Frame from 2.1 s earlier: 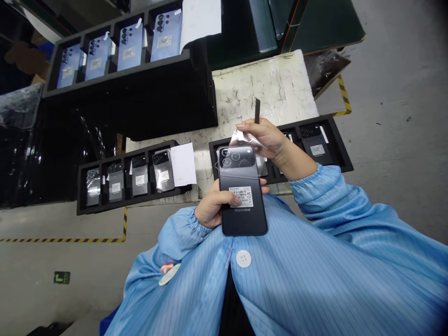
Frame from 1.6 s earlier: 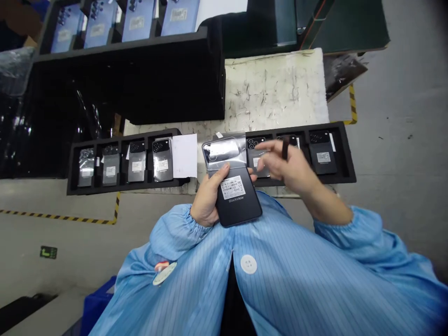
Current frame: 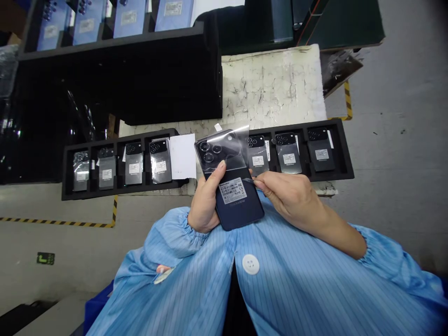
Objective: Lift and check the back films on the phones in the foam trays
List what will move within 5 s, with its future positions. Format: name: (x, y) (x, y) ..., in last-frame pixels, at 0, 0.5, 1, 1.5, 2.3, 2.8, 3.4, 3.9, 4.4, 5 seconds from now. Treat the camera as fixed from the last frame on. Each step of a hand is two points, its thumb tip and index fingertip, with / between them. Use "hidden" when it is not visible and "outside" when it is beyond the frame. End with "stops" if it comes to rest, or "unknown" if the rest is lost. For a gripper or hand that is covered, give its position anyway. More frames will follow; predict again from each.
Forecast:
dark gray smartphone with film: (230, 181) (232, 178) (233, 178) (231, 178) (227, 174) (225, 170) (226, 168) (224, 169) (225, 169) (233, 173)
black tweezers: (255, 180) (256, 178) (254, 177) (252, 181) (247, 174) (244, 179) (243, 174) (241, 175) (254, 167) (257, 165)
left hand: (225, 161)/(240, 164) (227, 159)/(235, 160) (227, 159)/(235, 157) (223, 157)/(239, 158) (221, 156)/(233, 154) (221, 150)/(233, 153) (219, 149)/(233, 150) (220, 150)/(234, 153) (216, 151)/(233, 147) (220, 152)/(244, 154)
right hand: (257, 185)/(264, 191) (258, 176)/(264, 183) (257, 177)/(265, 187) (255, 180)/(262, 187) (246, 174)/(242, 176) (242, 178)/(243, 180) (243, 173)/(244, 176) (234, 175)/(241, 175) (234, 167)/(242, 149) (239, 167)/(240, 162)

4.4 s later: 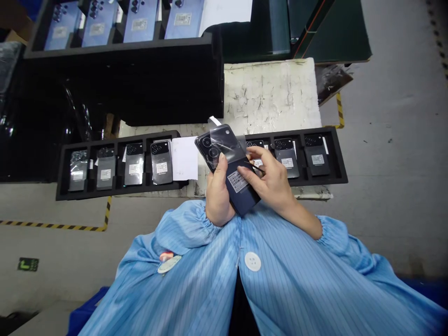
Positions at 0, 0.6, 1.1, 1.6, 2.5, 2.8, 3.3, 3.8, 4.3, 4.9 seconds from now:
dark gray smartphone with film: (230, 170) (247, 175) (259, 178) (294, 178) (254, 164) (272, 160) stops
dark gray smartphone with film: (257, 152) (257, 152) (257, 152) (257, 152) (257, 152) (264, 159) (275, 162) (258, 155) (277, 180) (287, 193)
black tweezers: (258, 169) (260, 167) (265, 174) (281, 160) hidden hidden hidden (257, 222) (284, 133) (287, 119)
left hand: (222, 153)/(238, 149) (225, 154)/(247, 157) (225, 153)/(247, 158) (230, 153)/(252, 160) (233, 163)/(230, 153) (233, 165)/(224, 146) (247, 144)/(271, 144) (219, 131)/(266, 138) (232, 145)/(277, 155) (255, 161)/(291, 182)
right hand: (239, 169)/(245, 152) (243, 169)/(243, 164) (243, 187)/(244, 156) (262, 164)/(253, 158) (255, 168)/(266, 157) (260, 162)/(264, 164) (262, 183)/(268, 162) (251, 197)/(250, 195) (279, 133)/(273, 142) (269, 126)/(271, 138)

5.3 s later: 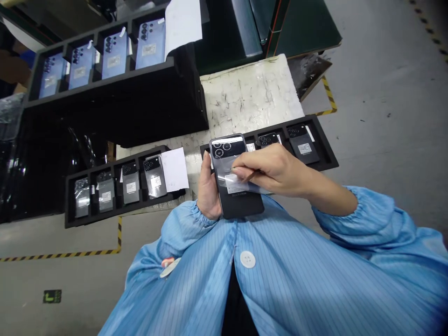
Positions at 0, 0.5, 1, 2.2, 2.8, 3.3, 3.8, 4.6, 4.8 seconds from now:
dark gray smartphone with film: (237, 176) (251, 159) (248, 154) stops
dark gray smartphone with film: (271, 142) (271, 142) (290, 147) (262, 191) (273, 194) (260, 175) (282, 154) (287, 141) (287, 141)
dark gray smartphone with film: (303, 145) (303, 145) (303, 145) (303, 145) (303, 145) (303, 145) (303, 145) (281, 151) (262, 148)
black tweezers: (244, 169) hidden hidden (268, 112) (263, 114) hidden hidden (307, 156) (287, 192)
left hand: (210, 152)/(240, 152) (249, 164)/(246, 154) unknown
right hand: (234, 177)/(237, 179) (272, 164)/(283, 156) (279, 156)/(285, 159) (253, 130)/(256, 140) (247, 127)/(252, 134) (272, 164)/(263, 170) (304, 158)/(319, 153) (298, 158)/(287, 158) (274, 183)/(278, 162)

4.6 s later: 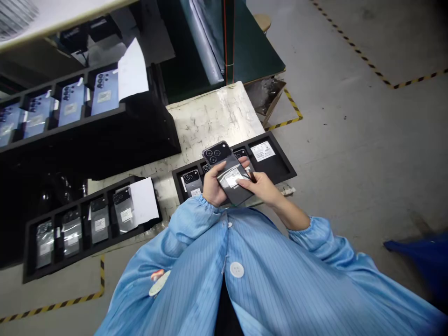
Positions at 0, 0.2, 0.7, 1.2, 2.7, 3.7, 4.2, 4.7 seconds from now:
dark gray smartphone with film: (229, 174) (209, 174) (194, 184) (212, 207) (259, 199) (265, 168) (269, 162) (267, 163)
black tweezers: (251, 175) (230, 214) (219, 180) (208, 142) (270, 159) (288, 153) (295, 148) (301, 145)
left hand: (226, 162)/(240, 159) (190, 158)/(220, 156) (166, 166)/(197, 162) (187, 179)/(227, 188) (249, 169)/(275, 180) (260, 150)/(269, 151) (267, 151)/(275, 152) (269, 153)/(280, 156)
right hand: (240, 180)/(239, 177) (220, 207)/(220, 187) (200, 191)/(202, 193) (193, 153)/(204, 159) (262, 164)/(266, 174) (280, 161)/(265, 143) (289, 169)/(275, 156) (300, 142)/(281, 148)

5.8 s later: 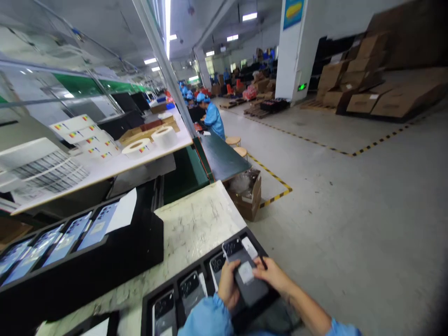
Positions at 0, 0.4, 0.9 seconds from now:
dark gray smartphone with film: (245, 271) (249, 258) (251, 266)
left hand: (241, 259)/(240, 252) (216, 280)/(210, 269) (212, 285)/(208, 275)
right hand: (249, 267)/(253, 266) (257, 264)/(256, 260) (261, 267)/(258, 264)

